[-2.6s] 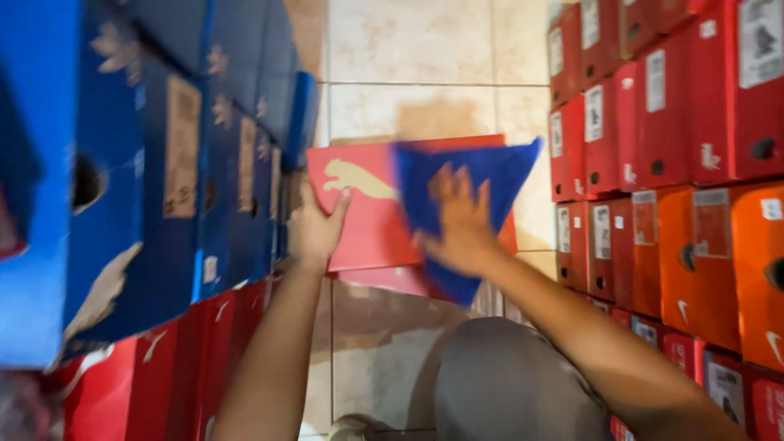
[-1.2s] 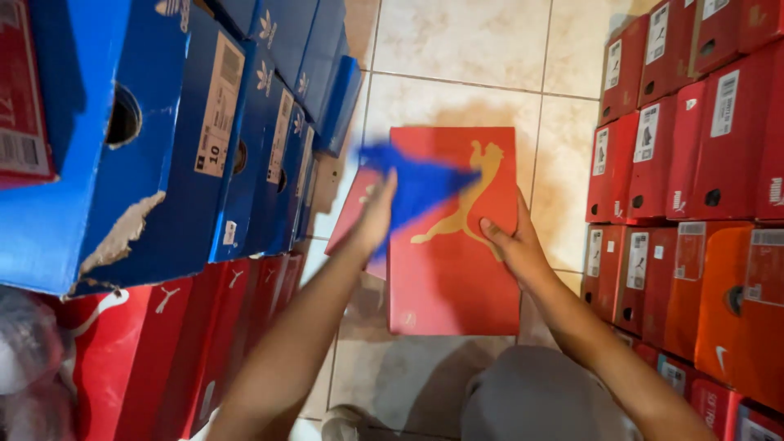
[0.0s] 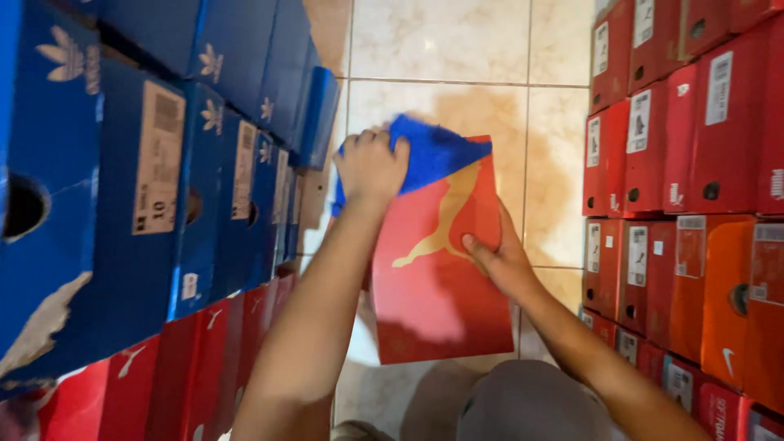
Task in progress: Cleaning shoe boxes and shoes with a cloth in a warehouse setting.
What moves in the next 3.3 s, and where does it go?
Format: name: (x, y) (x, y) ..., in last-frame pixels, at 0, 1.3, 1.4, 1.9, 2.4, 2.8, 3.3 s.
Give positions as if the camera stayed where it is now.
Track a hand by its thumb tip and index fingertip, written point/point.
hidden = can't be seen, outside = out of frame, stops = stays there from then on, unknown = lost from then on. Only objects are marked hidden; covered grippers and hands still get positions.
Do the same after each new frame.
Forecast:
blue cloth: (423, 153) (397, 257) (473, 272) (523, 185) (391, 176) (547, 186) (579, 205)
red Puma shoe box: (439, 251) (431, 239) (442, 245) (481, 252) (486, 246) (491, 257) (491, 259)
white tissue paper: hidden hidden (386, 220) (386, 220) (444, 228) (399, 245) (399, 245)
left hand: (403, 146)/(384, 142) (365, 243)/(362, 234) (429, 244)/(416, 228) (532, 199)/(528, 161) (434, 252)/(409, 226) (537, 193)/(532, 166) (595, 235)/(592, 171)
right hand: (455, 240)/(483, 192) (474, 226)/(498, 184) (534, 229)/(537, 172) (647, 213)/(633, 182) (652, 212)/(636, 145) (653, 217)/(656, 153) (647, 227)/(660, 163)

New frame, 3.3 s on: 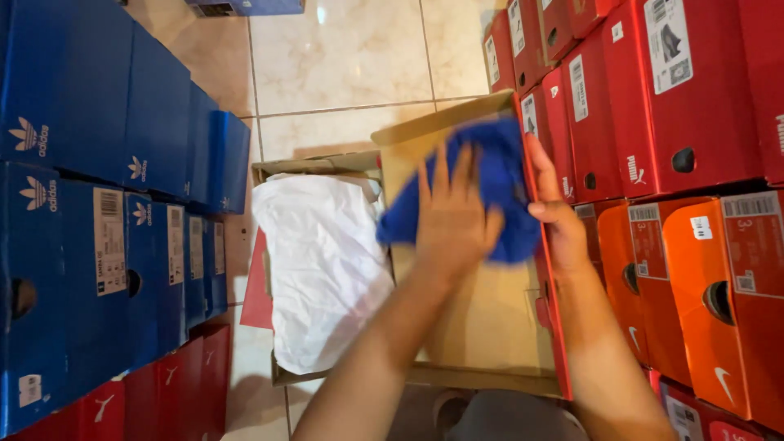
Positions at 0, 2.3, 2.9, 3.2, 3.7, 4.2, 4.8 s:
blue cloth: (480, 190) (484, 206) (433, 183) (503, 287) (288, 438) (299, 380) (299, 360)
red Puma shoe box: (410, 263) (405, 263) (390, 253) (385, 250) (266, 307) (331, 267) (345, 259)
left hand: (503, 215)/(483, 155) (512, 229)/(488, 171) (453, 204)/(432, 157) (494, 303)/(503, 267) outside/(347, 431) (286, 378)/(290, 354) (278, 314)/(268, 305)
right hand: (539, 200)/(540, 135) (552, 199)/(541, 135) (535, 185)/(510, 116) (523, 177)/(498, 102) (288, 274)/(207, 212) (363, 351)/(331, 340) (409, 222)/(428, 196)

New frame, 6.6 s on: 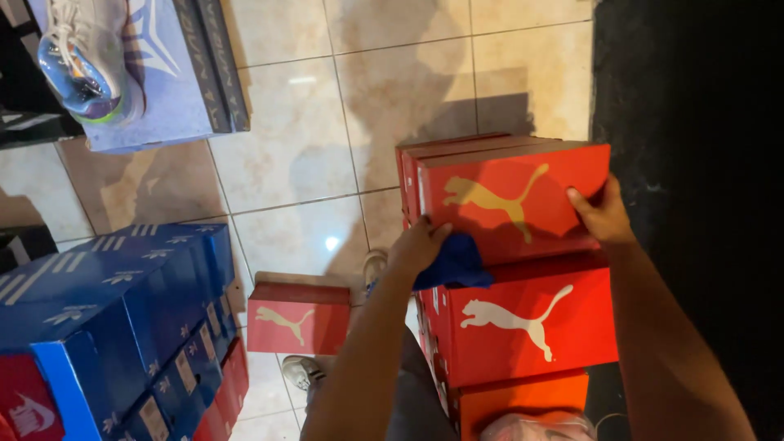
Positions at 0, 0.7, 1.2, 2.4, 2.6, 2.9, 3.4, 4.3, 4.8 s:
blue cloth: (453, 263) (434, 287) (316, 413) (388, 267) (370, 260) (376, 268) (364, 248) (334, 232) (349, 242)
red Puma shoe box: (514, 202) (515, 226) (491, 291) hidden hidden hidden hidden hidden hidden
red Puma shoe box: (298, 321) (298, 321) (298, 321) (343, 267) (341, 264) (344, 257) (345, 257) (352, 259) (352, 263)
left hand: (449, 223)/(430, 225) (421, 259)/(405, 241) (292, 410)/(307, 396) (303, 264)/(292, 265) (309, 257)/(298, 250) (303, 258)/(296, 247) stops
right hand: (564, 192)/(586, 169) (583, 212)/(623, 181) (334, 434)/(332, 389) (384, 273)/(392, 263) (365, 269)/(386, 249) (346, 261)/(345, 242) (350, 249)/(356, 229) (308, 218)/(316, 211) (323, 235)/(321, 222)

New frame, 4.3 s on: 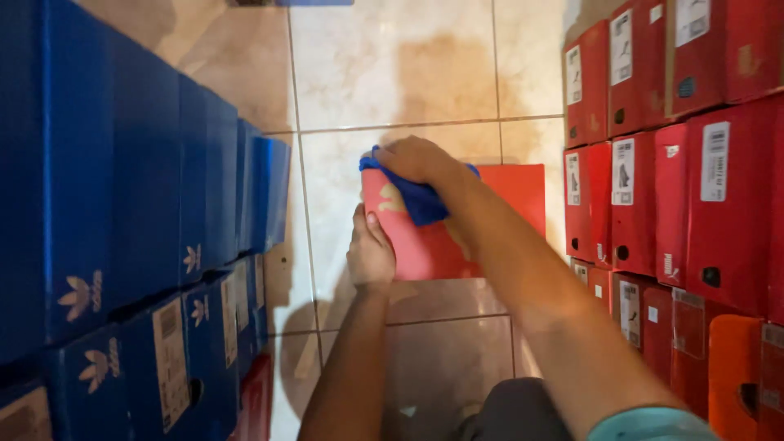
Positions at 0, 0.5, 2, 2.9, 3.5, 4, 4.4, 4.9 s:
blue cloth: (416, 190) (447, 197) (399, 248) (393, 249) (431, 247) (501, 229) (504, 301) (472, 286)
red Puma shoe box: (453, 223) (453, 231) (440, 240) (434, 245) (439, 252) (436, 256) (434, 254) (450, 249)
left hand: (371, 217)/(363, 206) (369, 220)/(364, 208) (343, 224)/(339, 208) (327, 225)/(339, 207) (367, 227)/(349, 221) (367, 228)/(350, 222) (366, 231)/(352, 233) (423, 244)/(402, 218)
right hand: (381, 158)/(388, 160) (405, 183)/(402, 165) (393, 267)/(392, 232) (379, 265)/(365, 228) (418, 255)/(414, 220) (490, 195)/(496, 176) (530, 274)/(533, 266) (496, 253)/(502, 245)

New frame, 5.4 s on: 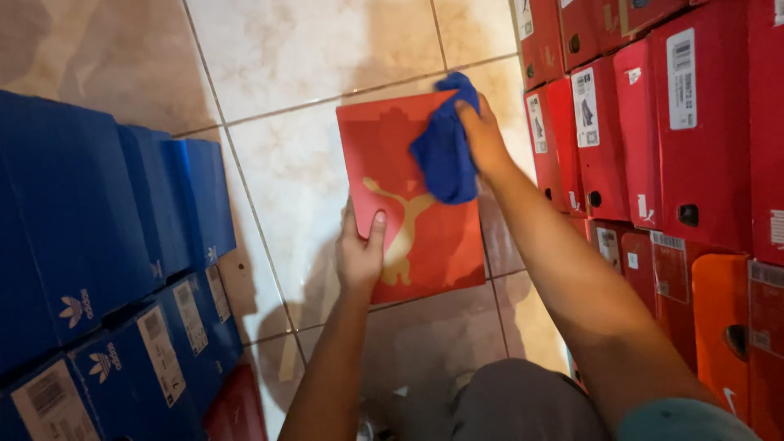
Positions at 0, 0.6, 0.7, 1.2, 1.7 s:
blue cloth: (447, 147) (430, 241) (430, 253) (512, 208) (490, 219)
red Puma shoe box: (412, 198) (365, 155) (367, 154) (417, 179) (422, 189)
left hand: (386, 209)/(354, 187) (365, 203)/(341, 206) (361, 204)/(335, 208) (389, 195)/(358, 180) (390, 195)/(366, 167)
right hand: (454, 109)/(454, 97) (437, 220)/(460, 208) (434, 239)/(448, 219) (520, 173)/(526, 149) (484, 201)/(482, 185)

